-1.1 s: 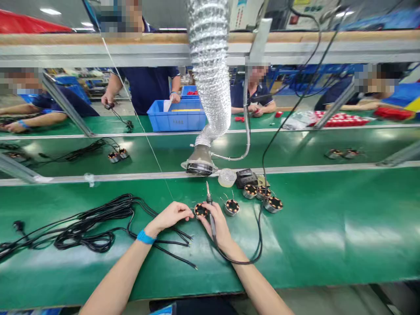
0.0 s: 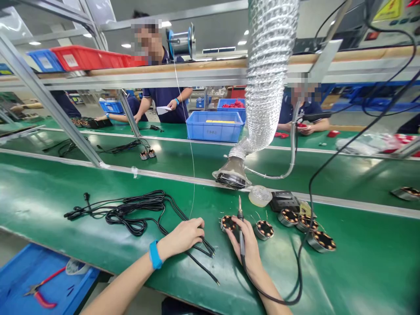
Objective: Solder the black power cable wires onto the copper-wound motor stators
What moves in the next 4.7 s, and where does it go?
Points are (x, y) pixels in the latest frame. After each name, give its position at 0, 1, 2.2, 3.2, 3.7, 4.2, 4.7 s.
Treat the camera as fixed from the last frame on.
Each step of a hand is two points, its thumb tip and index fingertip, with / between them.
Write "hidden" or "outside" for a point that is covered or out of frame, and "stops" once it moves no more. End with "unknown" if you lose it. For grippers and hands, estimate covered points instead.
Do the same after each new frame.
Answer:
soldering iron: (241, 234) (237, 225) (222, 230) (245, 234) (241, 235) (245, 235) (245, 236)
copper-wound motor stator: (228, 224) (224, 224) (210, 226) (223, 221) stops
black power cable: (131, 208) (138, 208) (144, 204) (140, 206) stops
thin silver solder wire: (188, 136) (199, 140) (192, 144) (184, 133) stops
left hand: (203, 240)/(201, 240) (216, 218)/(220, 219) (215, 229)/(219, 232) (214, 210)/(211, 215) stops
right hand: (230, 230)/(232, 220) (227, 222)/(228, 213) (215, 227)/(213, 219) (238, 224)/(231, 218) (231, 225)/(225, 223) (239, 225)/(231, 222) (238, 225)/(230, 222)

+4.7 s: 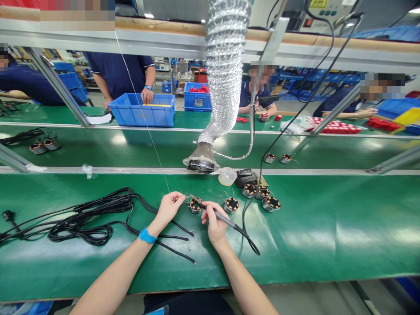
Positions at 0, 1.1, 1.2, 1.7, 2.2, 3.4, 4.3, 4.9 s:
soldering iron: (216, 214) (196, 203) (197, 204) (197, 206) (218, 220) (217, 218) (195, 206) (197, 211)
left hand: (186, 196)/(186, 199) (187, 201)/(188, 206) (188, 202)/(189, 204) (187, 200)/(183, 207) stops
right hand: (209, 206)/(202, 205) (193, 203)/(188, 193) (193, 203)/(188, 195) (193, 204)/(188, 195) (209, 211)/(201, 213) (208, 210)/(201, 210) (191, 206)/(186, 198) (193, 211)/(189, 202)

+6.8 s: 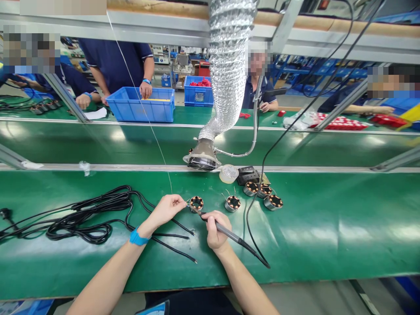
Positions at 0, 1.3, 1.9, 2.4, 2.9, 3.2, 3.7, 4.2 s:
soldering iron: (220, 227) (221, 223) (221, 219) (252, 204) (242, 209) (217, 210) (201, 208) (200, 207)
right hand: (210, 217)/(202, 219) (215, 214)/(206, 215) (216, 210)/(208, 207) (246, 189)/(243, 182) (237, 195)/(234, 187) (213, 205)/(209, 196) (196, 207)/(193, 196) (196, 206)/(191, 197)

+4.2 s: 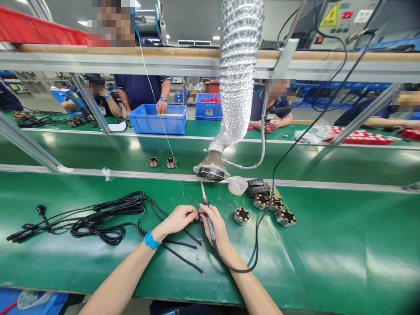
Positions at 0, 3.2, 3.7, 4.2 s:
soldering iron: (209, 216) hidden (262, 250) (234, 223)
copper-wound motor stator: (200, 216) (195, 185) stops
copper-wound motor stator: (154, 162) (186, 214) (239, 229) hidden
copper-wound motor stator: (171, 163) (184, 205) (226, 214) (228, 217)
thin silver solder wire: (161, 121) (168, 135) (173, 119) (157, 130)
left hand: (199, 213)/(197, 220) (188, 215)/(186, 207) (228, 230)/(235, 223) (195, 215)/(195, 222)

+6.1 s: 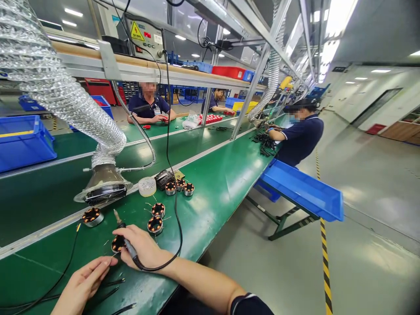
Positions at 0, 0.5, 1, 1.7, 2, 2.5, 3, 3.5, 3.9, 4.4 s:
soldering iron: (127, 242) (126, 243) (124, 240) (108, 240) (108, 238) (107, 237) (85, 254) (105, 250) (132, 242) (131, 244)
copper-wound motor stator: (119, 244) (115, 245) (113, 247) (99, 252) (97, 253) (96, 255) (87, 261) (94, 255) (98, 252) (98, 252)
black power cable: (66, 297) outside outside outside outside outside outside outside outside outside
left hand: (111, 261)/(114, 259) (99, 282)/(101, 277) (86, 272)/(93, 268) (90, 258)/(96, 253) (86, 257)/(88, 252) (79, 257)/(86, 257) (86, 262)/(93, 256) (82, 256)/(82, 264) (81, 254)/(81, 262) (81, 254)/(82, 261)
right hand: (121, 254)/(113, 233) (124, 247)/(112, 234) (119, 249)/(110, 234) (92, 250)/(91, 235) (91, 250)/(93, 234) (88, 251)/(93, 234) (77, 263)/(63, 255) (96, 253)/(86, 247) (119, 240)/(111, 245) (112, 246)/(106, 252)

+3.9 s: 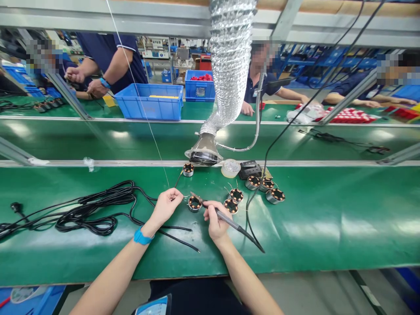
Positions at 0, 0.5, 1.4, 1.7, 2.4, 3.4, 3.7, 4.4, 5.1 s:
soldering iron: (219, 214) (218, 216) (221, 213) (219, 213) (200, 204) (199, 201) (201, 203) (197, 206) (222, 216)
left hand: (184, 195)/(182, 200) (184, 195)/(182, 200) (184, 196)/(183, 200) (184, 196)/(182, 200) (185, 196)/(183, 200) (184, 199)/(182, 203) (186, 200)/(183, 205) (187, 202)/(185, 208) (187, 204)/(184, 208)
right hand: (210, 205)/(203, 204) (206, 206)/(199, 207) (211, 204)/(204, 204) (211, 204)/(204, 203) (193, 201)/(191, 192) (194, 205)/(191, 189) (192, 203)/(192, 191) (192, 206)/(188, 196) (211, 208)/(206, 204)

